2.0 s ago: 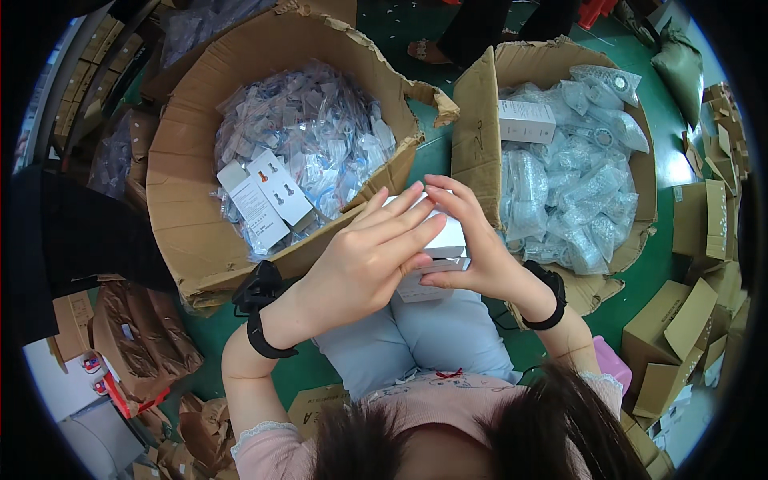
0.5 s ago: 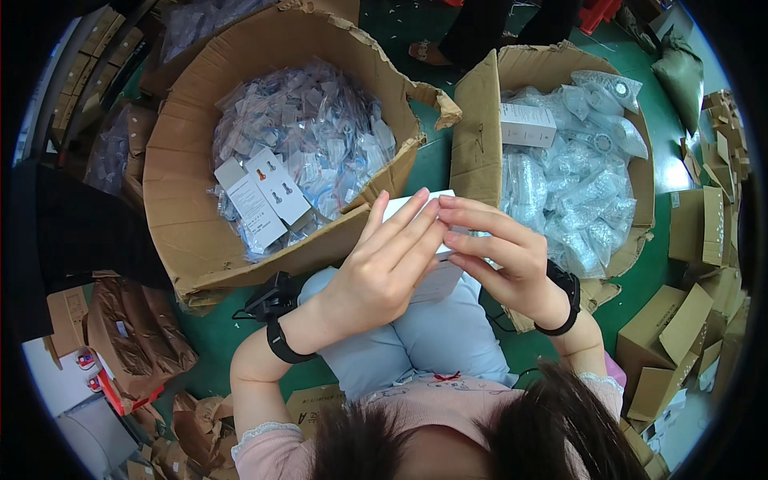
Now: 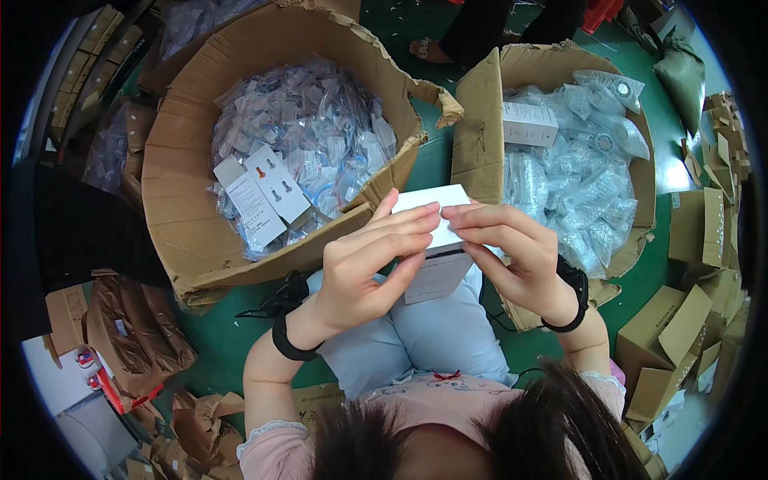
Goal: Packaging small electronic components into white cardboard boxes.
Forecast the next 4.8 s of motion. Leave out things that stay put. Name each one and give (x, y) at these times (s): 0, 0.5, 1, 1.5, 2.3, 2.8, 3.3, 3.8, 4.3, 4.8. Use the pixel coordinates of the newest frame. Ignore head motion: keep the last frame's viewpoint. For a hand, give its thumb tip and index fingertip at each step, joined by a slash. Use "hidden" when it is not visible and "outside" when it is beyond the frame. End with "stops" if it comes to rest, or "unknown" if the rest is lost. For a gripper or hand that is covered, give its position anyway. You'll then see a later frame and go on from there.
white product box: (434, 240) (435, 239) (493, 229) (534, 149) stops
white product box: (276, 185) (276, 185) (276, 185) (281, 196) (436, 143) (513, 191) (513, 195) (500, 226) (493, 237) (484, 250)
pink plastic stool: (613, 374) (613, 374) (613, 374) (613, 374) (613, 374) (613, 374) (613, 374) (613, 374) (593, 374) (582, 377)
left hand: (415, 258)/(432, 239) (432, 277)/(438, 249) (418, 283)/(416, 244) (263, 194)/(278, 169) (416, 253)/(383, 139) (546, 229)/(523, 104) (518, 220)/(513, 124) (488, 204)/(491, 124) (561, 168)/(560, 167) (419, 150)/(474, 185)
right hand: (469, 244)/(465, 235) (456, 267)/(462, 248) (506, 259)/(534, 175) (552, 136)/(560, 131) (479, 274)/(513, 135) (551, 222)/(561, 166) (574, 198)/(570, 188) (583, 237)/(592, 225) (585, 387)/(605, 391) (572, 390)/(595, 391)

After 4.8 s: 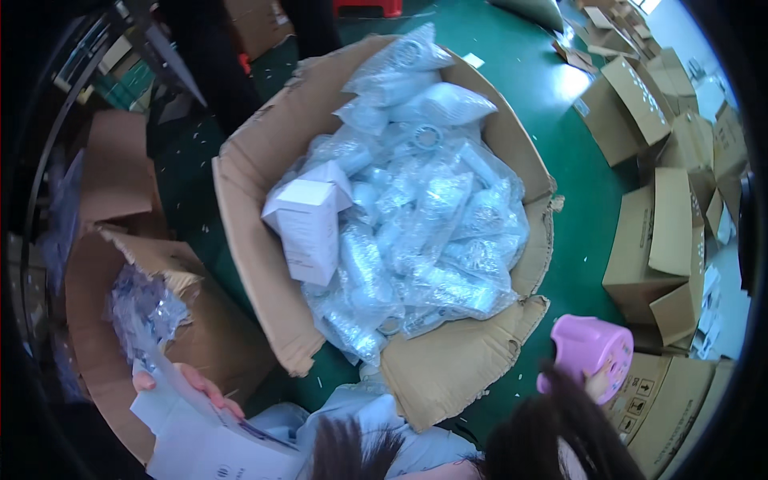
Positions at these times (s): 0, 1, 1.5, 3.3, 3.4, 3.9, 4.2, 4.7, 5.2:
white product box: (216, 444) (123, 469) outside outside outside outside (292, 467) (250, 460) outside
pink plastic stool: (588, 359) (545, 402) (545, 402) (294, 452) (298, 453) (349, 458) (349, 445) (309, 470) (309, 470)
right hand: (584, 375)/(611, 359) outside outside/(484, 471) (315, 444)/(295, 414) (323, 446)/(301, 416) (377, 452)/(357, 428) (370, 444)/(354, 421) (423, 366)/(411, 356) (347, 266)/(333, 263)

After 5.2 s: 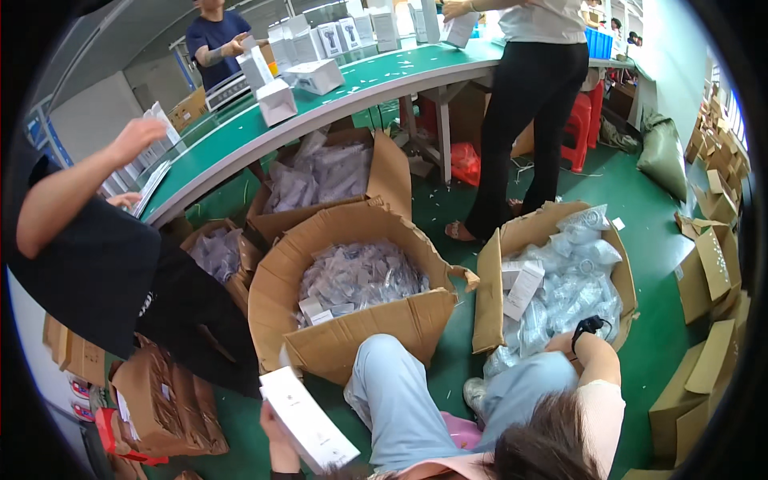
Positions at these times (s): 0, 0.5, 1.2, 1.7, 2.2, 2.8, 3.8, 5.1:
white product box: (308, 420) (302, 381) (427, 341) (457, 303) (445, 299) (387, 389) (350, 370) (437, 380)
bubble-wrapped device: hidden hidden hidden (557, 307) (503, 233) (396, 388) (356, 357) (438, 357)
small clear accessory bag: hidden hidden hidden hidden hidden hidden (380, 286) (442, 368)
left hand: (263, 400)/(281, 384) (249, 347)/(280, 322) (403, 310)/(403, 284) (448, 295)/(440, 260) (467, 325)/(424, 284) (414, 421)/(370, 390) (368, 393)/(326, 359) (414, 348)/(409, 336)
right hand: (526, 311)/(517, 309) (530, 372)/(523, 368) (531, 310)/(536, 304) (552, 306)/(570, 289) (520, 212)/(553, 184) (426, 412)/(407, 384) (392, 281)/(391, 280) (456, 398)/(441, 365)

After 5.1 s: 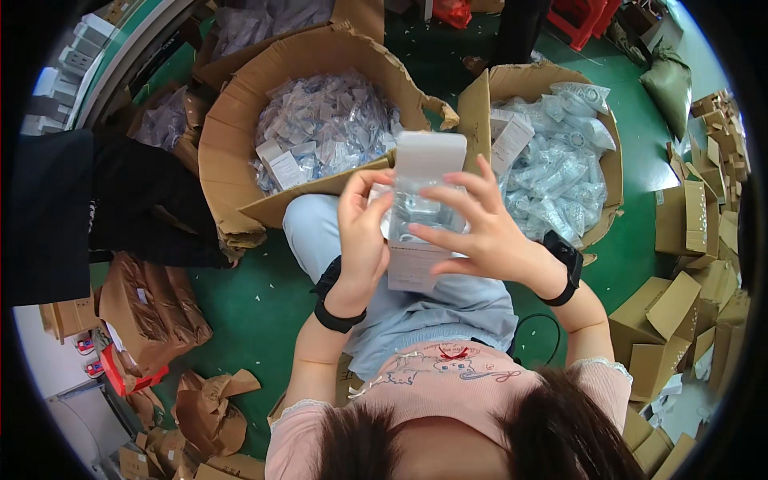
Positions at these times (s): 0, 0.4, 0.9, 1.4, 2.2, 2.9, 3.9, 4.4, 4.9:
white product box: (420, 240) (436, 170) (447, 162) (460, 176) (455, 174) (463, 170) (453, 142) (458, 151) (452, 147)
bubble-wrapped device: (422, 210) (438, 155) hidden hidden hidden hidden hidden hidden hidden
small clear accessory bag: (426, 224) (448, 185) hidden hidden hidden hidden hidden hidden hidden
left hand: (393, 197)/(386, 181) (412, 155)/(397, 127) (446, 164)/(416, 108) (446, 190)/(445, 150) (441, 179)/(443, 144) (454, 196)/(468, 150) (446, 179)/(458, 146) (449, 188)/(459, 166) (456, 181)/(468, 156)
right hand: (440, 265)/(426, 221) (460, 209)/(477, 137) (460, 201)/(454, 153) (473, 239)/(472, 123) (434, 213)/(485, 135) (439, 200)/(469, 119) (460, 183)/(478, 156) (466, 186)/(484, 169) (459, 182)/(480, 132)

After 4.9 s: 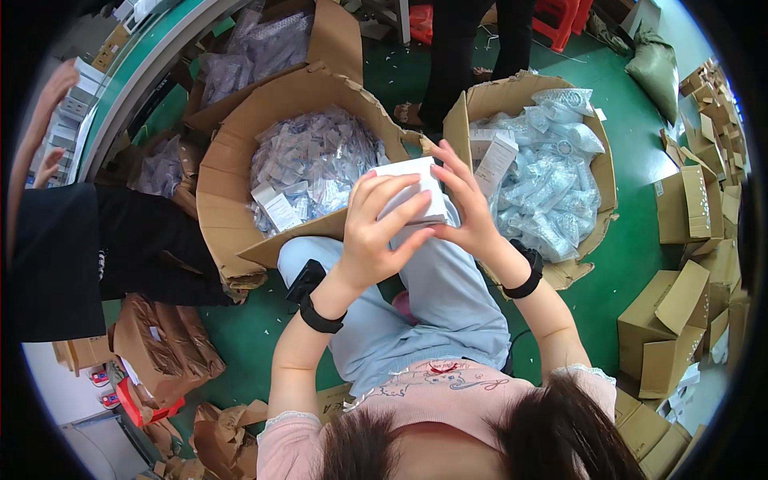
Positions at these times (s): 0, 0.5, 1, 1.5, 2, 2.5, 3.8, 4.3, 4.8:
white product box: (410, 192) (387, 186) (406, 192) (548, 136) (520, 111) stops
white product box: (280, 211) (280, 211) (280, 211) (280, 211) (284, 234) (284, 230) (380, 165) (420, 166) (425, 178)
bubble-wrapped device: hidden hidden hidden hidden hidden hidden (539, 193) (555, 142) (467, 97)
left hand: (419, 223)/(427, 198) (408, 217)/(418, 196) (408, 227)/(422, 192) (276, 200)/(269, 185) (280, 218)/(258, 202) (280, 211)/(259, 200) (403, 205)/(323, 124) (428, 195)/(376, 135) (447, 201)/(385, 155)
right hand: (425, 222)/(439, 171) (407, 220)/(405, 163) (415, 231)/(421, 160) (556, 125)/(583, 117) (530, 139)/(540, 119) (567, 192)/(577, 184) (534, 201)/(533, 195) (572, 132)/(601, 105) (471, 57)/(525, 15)

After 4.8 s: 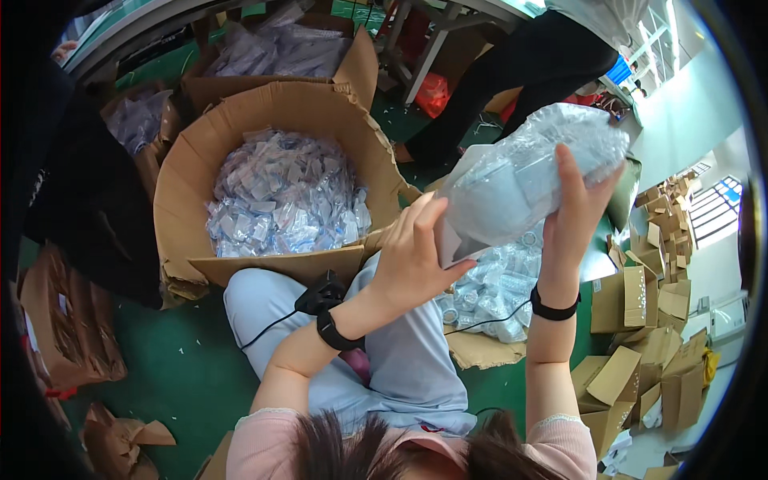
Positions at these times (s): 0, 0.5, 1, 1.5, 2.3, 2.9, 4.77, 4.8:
white product box: (454, 234) (465, 223) (448, 245) (462, 240) (449, 247) (379, 303) (433, 241) (431, 241)
bubble-wrapped device: (534, 174) (536, 173) (515, 197) (537, 194) (457, 243) (368, 289) (440, 228) (439, 227)
small clear accessory bag: hidden hidden hidden hidden hidden (328, 189) (440, 248) (439, 247)
left hand: (465, 261)/(438, 200) (472, 264)/(451, 198) (450, 235)/(457, 202) (480, 263)/(459, 228) (437, 280)/(406, 239) (377, 331)/(337, 288) (431, 237)/(414, 200) (430, 239)/(413, 200)
right hand: (560, 146)/(597, 130) (556, 151)/(588, 134) (541, 169)/(538, 156) (565, 180)/(607, 180) (554, 212)/(523, 197) (332, 212)/(331, 212) (449, 271)/(452, 258) (449, 272)/(452, 258)

